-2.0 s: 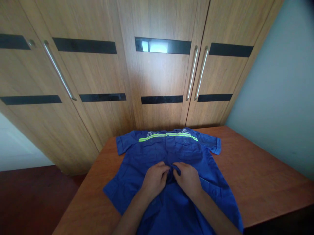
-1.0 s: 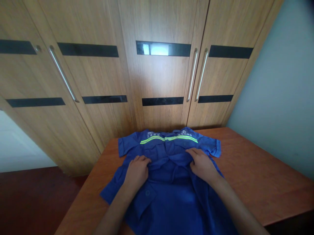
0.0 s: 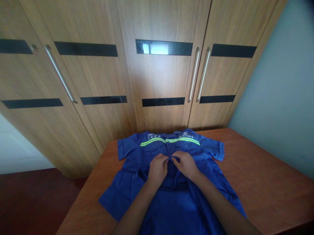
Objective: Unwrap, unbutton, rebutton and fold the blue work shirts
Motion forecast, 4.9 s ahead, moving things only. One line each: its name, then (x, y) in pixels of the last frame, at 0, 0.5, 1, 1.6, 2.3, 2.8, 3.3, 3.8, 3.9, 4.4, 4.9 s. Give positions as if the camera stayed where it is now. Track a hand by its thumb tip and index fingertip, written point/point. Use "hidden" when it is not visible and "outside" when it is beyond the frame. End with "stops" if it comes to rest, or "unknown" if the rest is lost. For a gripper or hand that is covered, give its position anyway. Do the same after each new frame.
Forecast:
blue work shirt with thin reflective stripe: (170, 181) (170, 181) (173, 173) (166, 181) (166, 180) (166, 181) (165, 181) (165, 181) (165, 181) (166, 176) (166, 181)
left hand: (166, 161)/(171, 162) (168, 161)/(174, 160) (148, 145)/(151, 142) (152, 159)/(152, 167) (170, 168)/(171, 161) (165, 160)/(169, 161) (165, 159)/(168, 164) (164, 159)/(170, 157) (163, 157)/(168, 155) (110, 147)/(112, 142) (142, 198)/(143, 174)
right hand: (173, 158)/(170, 158) (174, 156)/(170, 156) (189, 107)/(183, 107) (199, 150)/(193, 153) (176, 163)/(173, 163) (174, 161)/(171, 163) (170, 158)/(167, 154) (176, 151)/(173, 149) (180, 147)/(177, 146) (225, 136)/(220, 132) (190, 180)/(189, 166)

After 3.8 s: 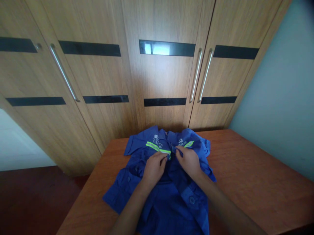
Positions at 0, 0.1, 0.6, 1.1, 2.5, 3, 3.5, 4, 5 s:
blue work shirt with thin reflective stripe: (166, 180) (166, 180) (168, 175) (167, 181) (148, 171) (109, 142) (114, 143) (114, 161) (105, 165)
left hand: (166, 159)/(171, 157) (164, 156)/(169, 155) (112, 145)/(114, 141) (143, 197)/(144, 173) (150, 174)/(152, 159) (103, 140)/(96, 139) (110, 153)/(104, 150) (96, 159)/(88, 148) (125, 162)/(121, 153)
right hand: (177, 151)/(174, 149) (182, 147)/(178, 146) (226, 136)/(221, 133) (190, 180)/(189, 166) (190, 167)/(184, 159) (200, 170)/(195, 160) (201, 170)/(195, 161) (201, 170)/(195, 161) (176, 181)/(176, 161)

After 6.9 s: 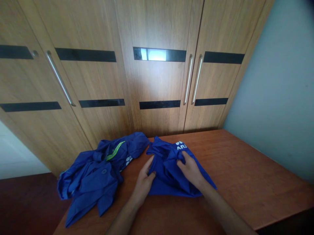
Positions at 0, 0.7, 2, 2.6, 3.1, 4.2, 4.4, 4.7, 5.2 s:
blue work shirt with wide reflective stripe: (177, 168) (181, 175) (178, 168) (180, 170) (177, 167) (179, 170) (179, 177) (178, 177) (175, 173)
left hand: (157, 172)/(156, 155) (133, 180)/(133, 162) (154, 137)/(152, 134) (151, 157)/(153, 157) (124, 132)/(121, 127) (155, 202)/(172, 198) outside (163, 226)/(181, 234) (146, 217)/(160, 222)
right hand: (178, 159)/(177, 158) (242, 164)/(240, 160) (192, 135)/(187, 130) (204, 151)/(194, 140) (216, 133)/(219, 126) (220, 192)/(222, 194) (195, 174)/(194, 174) (182, 173)/(184, 171) (181, 143)/(181, 139)

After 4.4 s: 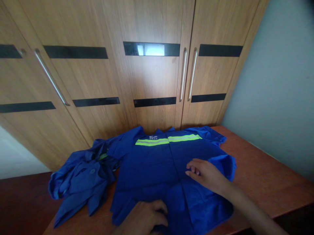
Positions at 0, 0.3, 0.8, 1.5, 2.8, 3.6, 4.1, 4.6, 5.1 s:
blue work shirt with wide reflective stripe: (172, 175) (171, 175) (167, 172) (165, 169) (163, 170) (164, 171) stops
left hand: (154, 234)/outside (153, 225)/(170, 233) (134, 216)/(149, 222) (140, 204)/(151, 196) (168, 192)/(172, 204) (167, 193)/(167, 207) (162, 195)/(166, 205) (132, 200)/(132, 210) (169, 181)/(171, 176)
right hand: (187, 172)/(188, 172) (176, 171)/(178, 169) (174, 141)/(175, 137) (166, 211)/(163, 193) (172, 192)/(171, 198) (174, 188)/(169, 193) (172, 190)/(174, 202) (203, 168)/(202, 170) (172, 167)/(173, 169)

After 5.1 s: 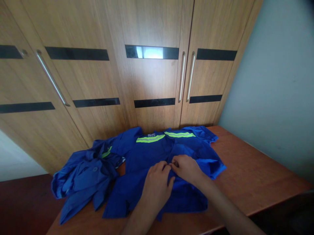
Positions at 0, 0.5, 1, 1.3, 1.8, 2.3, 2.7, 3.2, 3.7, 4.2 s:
left hand: (170, 177)/(172, 173) (171, 178)/(173, 173) (168, 177)/(170, 171) (176, 181)/(176, 173) (171, 173)/(176, 169) (167, 173)/(174, 168) (171, 174)/(175, 170) (170, 172)/(175, 170) stops
right hand: (173, 164)/(173, 167) (173, 174)/(175, 175) (178, 171)/(175, 174) (181, 166)/(181, 169) (186, 166)/(187, 168) (176, 173)/(176, 170) (184, 175)/(175, 170) (179, 174)/(176, 177) (177, 175)/(176, 179) (183, 163)/(179, 162)

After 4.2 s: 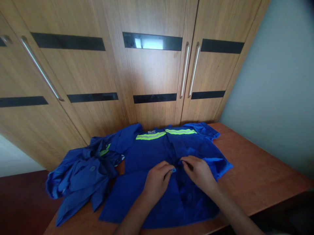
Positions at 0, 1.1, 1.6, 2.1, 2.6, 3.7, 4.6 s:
left hand: (170, 171)/(177, 170) (175, 163)/(175, 160) (171, 160)/(176, 159) (153, 152)/(160, 151) (158, 153)/(160, 158) (166, 154)/(172, 151) (152, 152)/(154, 159)
right hand: (186, 162)/(181, 161) (182, 159)/(178, 158) (181, 153)/(177, 150) (197, 149)/(193, 147) (175, 152)/(174, 150) (173, 152)/(169, 151) (193, 151)/(190, 154)

